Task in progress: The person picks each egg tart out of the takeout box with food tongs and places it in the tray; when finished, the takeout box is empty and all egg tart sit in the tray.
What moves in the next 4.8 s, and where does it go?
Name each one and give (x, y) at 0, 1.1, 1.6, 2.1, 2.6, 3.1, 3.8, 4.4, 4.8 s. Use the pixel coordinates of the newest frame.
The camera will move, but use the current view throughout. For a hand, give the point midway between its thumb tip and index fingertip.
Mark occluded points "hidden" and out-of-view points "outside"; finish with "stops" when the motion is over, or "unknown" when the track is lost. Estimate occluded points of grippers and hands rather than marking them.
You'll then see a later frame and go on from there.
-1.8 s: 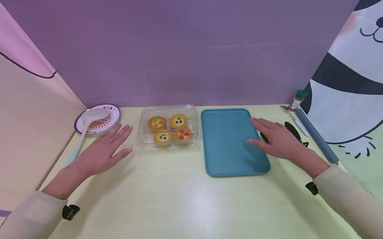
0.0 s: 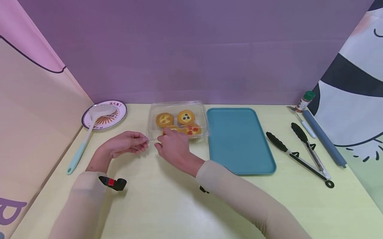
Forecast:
clear plastic takeout box with hinged lid: (178, 122) (177, 120) (177, 118) (176, 118) (176, 117) (176, 116) (177, 115) (176, 113) (177, 111)
right hand: (153, 144) (155, 137) (155, 133) (153, 129) (152, 124) (151, 115) (151, 107) (146, 99) (147, 96)

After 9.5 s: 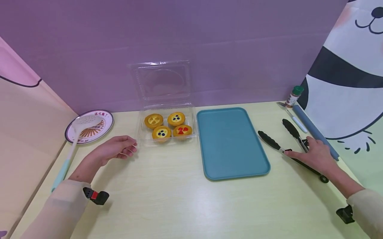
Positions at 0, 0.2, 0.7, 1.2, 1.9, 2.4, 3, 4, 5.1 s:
black and steel food tongs: (293, 147) (293, 147) (292, 147) (292, 147) (290, 143) (292, 121) (252, 116) (202, 120) (175, 121)
right hand: (289, 144) (288, 147) (289, 147) (288, 145) (286, 144) (288, 123) (248, 116) (200, 118) (169, 118)

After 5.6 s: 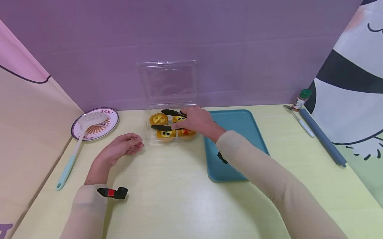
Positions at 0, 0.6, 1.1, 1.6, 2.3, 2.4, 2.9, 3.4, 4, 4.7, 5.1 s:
black and steel food tongs: (178, 121) (177, 120) (176, 121) (176, 121) (176, 120) (176, 120) (176, 118) (181, 115) (204, 112) (233, 115) (235, 117)
egg tart with yellow fruit pieces: (159, 120) (159, 120) (159, 120) (158, 120) (159, 119) (159, 119) (158, 117) (162, 113) (181, 108) (211, 110) (214, 115)
right hand: (172, 119) (171, 122) (171, 123) (169, 120) (169, 119) (169, 119) (170, 117) (177, 113) (200, 110) (230, 113) (231, 116)

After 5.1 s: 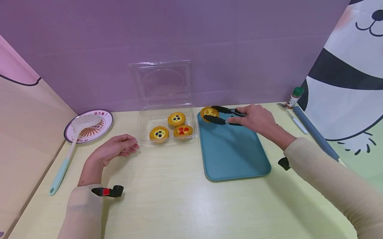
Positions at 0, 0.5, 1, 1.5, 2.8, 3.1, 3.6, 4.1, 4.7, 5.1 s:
black and steel food tongs: (230, 116) (230, 121) (229, 120) (229, 120) (227, 114) (218, 114) (204, 115) (195, 118) stops
right hand: (226, 115) (225, 119) (225, 119) (224, 118) (223, 113) (215, 113) (201, 114) (190, 117) (187, 118) (187, 120)

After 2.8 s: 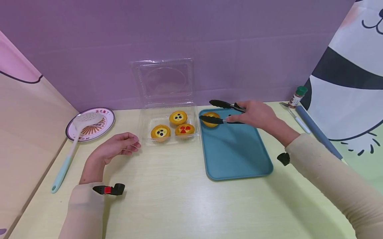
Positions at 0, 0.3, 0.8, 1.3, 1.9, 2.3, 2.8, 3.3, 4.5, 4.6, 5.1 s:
black and steel food tongs: (229, 114) (220, 113) (206, 114) (197, 117) (195, 117) (195, 117) (193, 117) (192, 117) (207, 113) (210, 112) (232, 111)
egg tart with blueberries: (178, 118) (178, 118) (178, 118) (178, 118) (178, 118) (178, 118) (177, 118) (176, 117) (187, 109) (190, 109) (210, 107)
right hand: (225, 112) (217, 112) (202, 113) (192, 116) (189, 117) (188, 119) (187, 117) (185, 115) (204, 111) (207, 110) (229, 111)

